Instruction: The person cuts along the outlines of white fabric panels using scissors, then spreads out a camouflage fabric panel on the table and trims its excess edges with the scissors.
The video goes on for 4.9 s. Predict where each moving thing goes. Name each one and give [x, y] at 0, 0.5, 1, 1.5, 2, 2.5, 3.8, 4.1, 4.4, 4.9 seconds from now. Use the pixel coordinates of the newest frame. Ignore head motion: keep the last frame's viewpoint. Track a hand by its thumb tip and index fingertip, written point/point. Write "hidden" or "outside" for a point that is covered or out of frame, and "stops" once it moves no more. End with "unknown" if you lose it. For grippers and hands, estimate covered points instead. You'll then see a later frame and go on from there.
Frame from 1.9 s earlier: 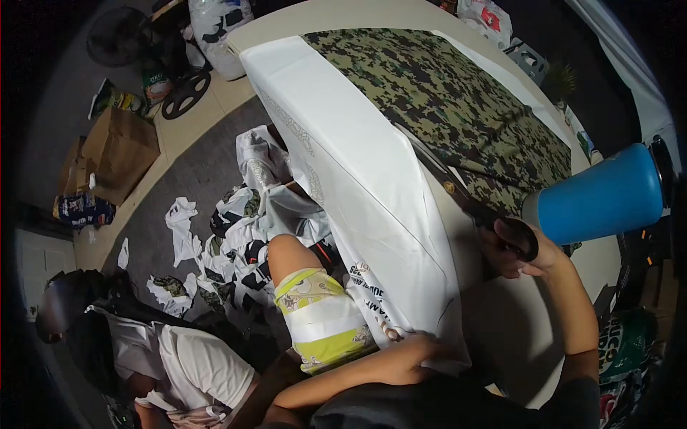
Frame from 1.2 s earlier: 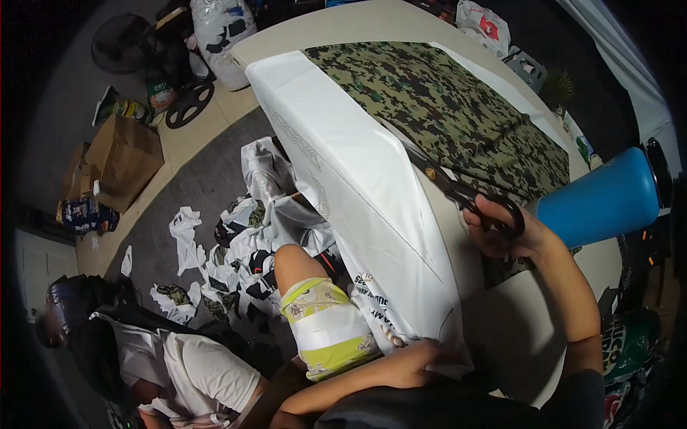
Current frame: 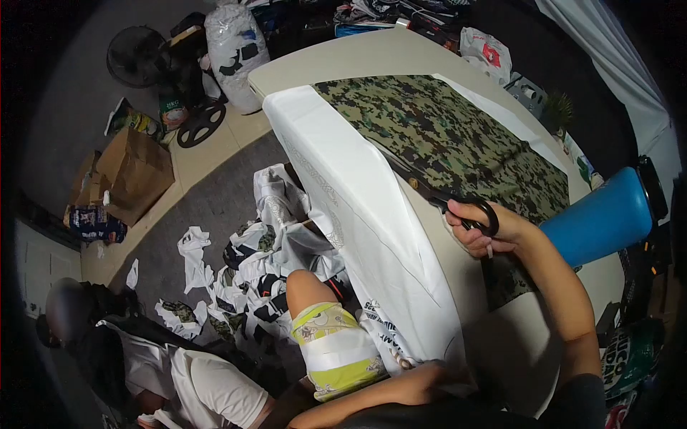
large black tailor scissors: [432, 194] [415, 168] [406, 174] [430, 189] [530, 334] [550, 341] stops
camouflage fabric panel: [456, 148] [456, 148] [456, 148] [456, 148] [456, 148] [456, 148] [488, 206] [492, 214] [482, 204] [496, 209]
white printed fabric piece: [370, 234] [371, 226] [365, 230] [365, 228] [367, 242] [365, 202] [342, 188] [341, 178] [336, 173] [354, 198]
blue water bottle: [601, 220] [601, 220] [601, 220] [601, 220] [601, 220] [599, 211] [634, 236] [603, 160] [573, 167] [574, 162]
left hand: [443, 396]/[469, 386] [447, 397]/[472, 385] [439, 401]/[469, 390] [437, 395]/[466, 382] [421, 376]/[437, 361] [450, 210]/[451, 180] [454, 175]/[433, 134] [493, 173]/[471, 137] [425, 134]/[405, 110] [376, 276]/[327, 235]
right hand: [451, 196]/[463, 226] [431, 166]/[443, 199] [421, 169]/[440, 201] [450, 195]/[467, 229] [548, 377]/[552, 363] [592, 268]/[620, 227] [626, 273]/[635, 238] [586, 208]/[597, 167] [549, 211]/[561, 171] [587, 249]/[616, 212]

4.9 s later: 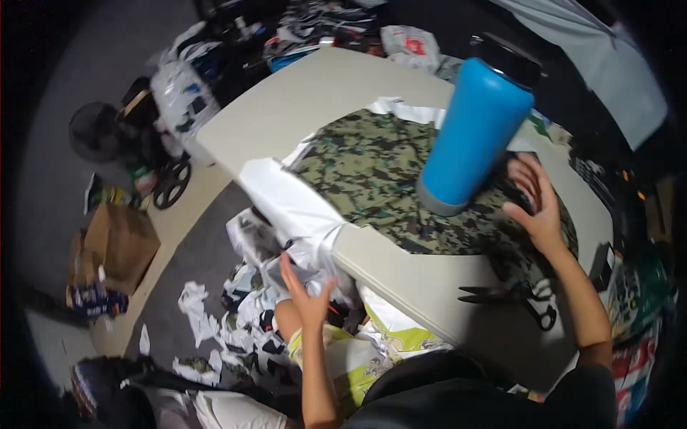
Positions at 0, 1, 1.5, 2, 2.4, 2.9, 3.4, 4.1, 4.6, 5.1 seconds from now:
large black tailor scissors: [513, 297] [513, 297] [513, 297] [513, 297] [522, 291] [507, 313] [449, 263] [408, 253] [406, 265] [392, 264]
white printed fabric piece: [301, 220] [334, 256] [336, 265] [347, 265] [330, 257] [323, 258] [321, 244] [324, 242] [319, 246] [315, 250]
blue water bottle: [476, 129] [506, 134] [381, 95] [385, 109] stops
left hand: [336, 278]/[288, 255] [383, 309]/[376, 296] [399, 316]/[387, 303] [394, 316]/[386, 312] [369, 305]/[366, 311] [365, 299]/[365, 300] [369, 280]/[364, 275] [372, 281]/[367, 275] unknown
right hand: [513, 200]/[538, 155] [498, 162]/[507, 132] [359, 142]/[379, 96] [548, 313]/[543, 298] [561, 316]/[555, 296] [541, 342]/[524, 332] [486, 271]/[473, 285] [453, 268]/[430, 272] [444, 277]/[442, 295] [441, 294]/[427, 293]

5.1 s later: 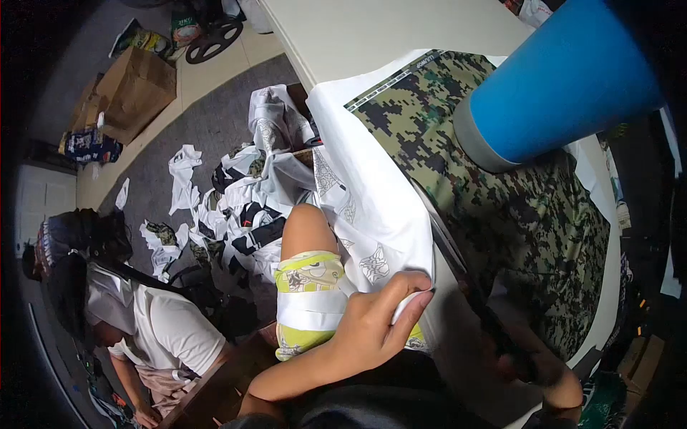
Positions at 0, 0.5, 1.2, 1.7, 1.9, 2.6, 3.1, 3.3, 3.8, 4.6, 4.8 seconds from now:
large black tailor scissors: [470, 292] [470, 272] [464, 255] [461, 226] [452, 216] [439, 201] [427, 194] [425, 191] [426, 183] [445, 312] [492, 376]
white printed fabric piece: [376, 209] [375, 207] [375, 210] [376, 211] [376, 211] [375, 215] [374, 216] [376, 217] [374, 219] [371, 258] [368, 286]
left hand: [423, 299]/[424, 286] [418, 306]/[421, 297] [406, 313]/[414, 302] [403, 320]/[416, 304] [402, 323]/[413, 305] [406, 334]/[416, 318] [399, 336]/[410, 318] [399, 338]/[406, 319] [393, 344]/[404, 326] [412, 370]/[416, 364] [419, 385]/[419, 380]
right hand: [497, 364]/[478, 340] [500, 309]/[481, 305] [493, 311]/[482, 306] [489, 282]/[476, 265] [486, 272]/[469, 263] [474, 255]/[453, 259] [467, 234]/[446, 254] [470, 219]/[447, 254] [462, 218]/[455, 237] [462, 406]/[492, 383] outside

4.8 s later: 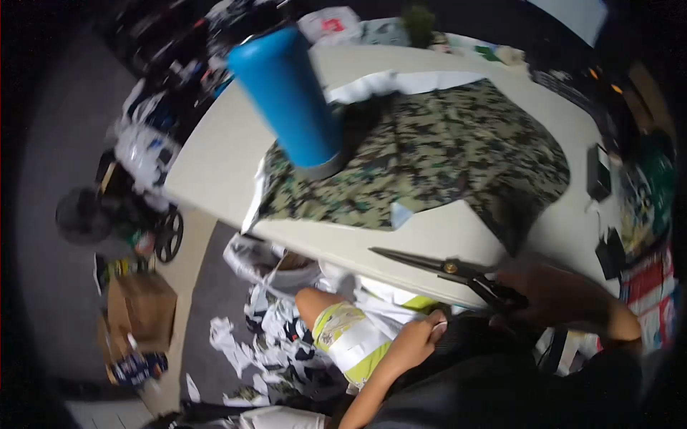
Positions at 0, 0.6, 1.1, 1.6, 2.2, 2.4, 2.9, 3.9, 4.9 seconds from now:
large black tailor scissors: [462, 271] [521, 219] [532, 222] [532, 222] [532, 222] [532, 222] [532, 222] [532, 222] [566, 219]
white printed fabric piece: [381, 306] [332, 337] [373, 326] stops
blue water bottle: [287, 97] [287, 97] [287, 97] [287, 97] [287, 97] [287, 97] [300, 96] [594, 80] [584, 76]
left hand: [441, 330]/[441, 327] [436, 341]/[439, 319] [542, 377]/[556, 356] outside/[307, 425] [310, 364]/[299, 351] [329, 300]/[302, 269] [342, 124]/[316, 111] [598, 114]/[581, 82] unknown
right hand: [493, 322]/[509, 298] [550, 267]/[558, 255] [624, 197]/[625, 184] [596, 171]/[601, 144] [580, 170]/[586, 140] [545, 220]/[546, 187] [559, 268]/[555, 245] [569, 258]/[561, 242] unknown

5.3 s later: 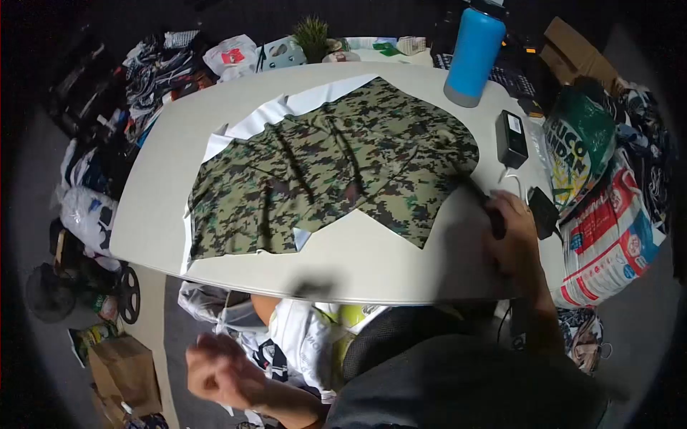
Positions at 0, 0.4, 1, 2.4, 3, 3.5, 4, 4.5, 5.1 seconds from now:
large black tailor scissors: [481, 197] [499, 208] [499, 208] [499, 208] [490, 198] [501, 184] [467, 235] [420, 244] [396, 243]
camouflage fabric panel: [335, 172] [334, 166] [370, 256] [244, 103] [285, 140] [291, 141] [278, 145] [294, 145] [294, 145]
left hand: [227, 363]/[219, 354] [322, 260]/[315, 244] [293, 270]/[293, 264] [125, 248]/[129, 242] [268, 248]/[265, 234] [292, 264]/[285, 242] [270, 278]/[262, 259] [303, 264]/[297, 249] [291, 269]/[289, 259]
right hand: [486, 232]/[487, 207] [425, 232]/[422, 222] [582, 266]/[568, 267] outside [501, 232]/[492, 214] [522, 226]/[523, 209] [491, 262]/[479, 247] [463, 260]/[443, 263] [414, 261]/[402, 267]

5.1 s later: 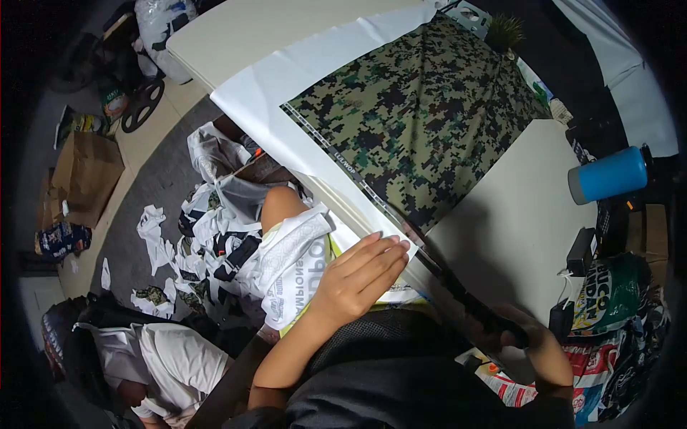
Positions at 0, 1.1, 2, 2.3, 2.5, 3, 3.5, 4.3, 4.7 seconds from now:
large black tailor scissors: [459, 292] [436, 283] [430, 262] [425, 256] [423, 254] [407, 234] [389, 223] [361, 205] [355, 189]
left hand: [395, 269]/[399, 257] [377, 264]/[380, 254] [385, 265]/[397, 257] [381, 265]/[392, 259] [379, 263]/[391, 258] [374, 266]/[388, 255] [367, 269]/[383, 255] [358, 267]/[376, 255] [355, 270]/[372, 258]
right hand: [492, 343]/[468, 330] [470, 341]/[465, 331] [467, 314]/[441, 294] [467, 314]/[441, 300] [462, 307]/[454, 304] [452, 279]/[432, 281] [441, 267]/[424, 274] [418, 246]/[412, 256] [405, 233]/[405, 238]

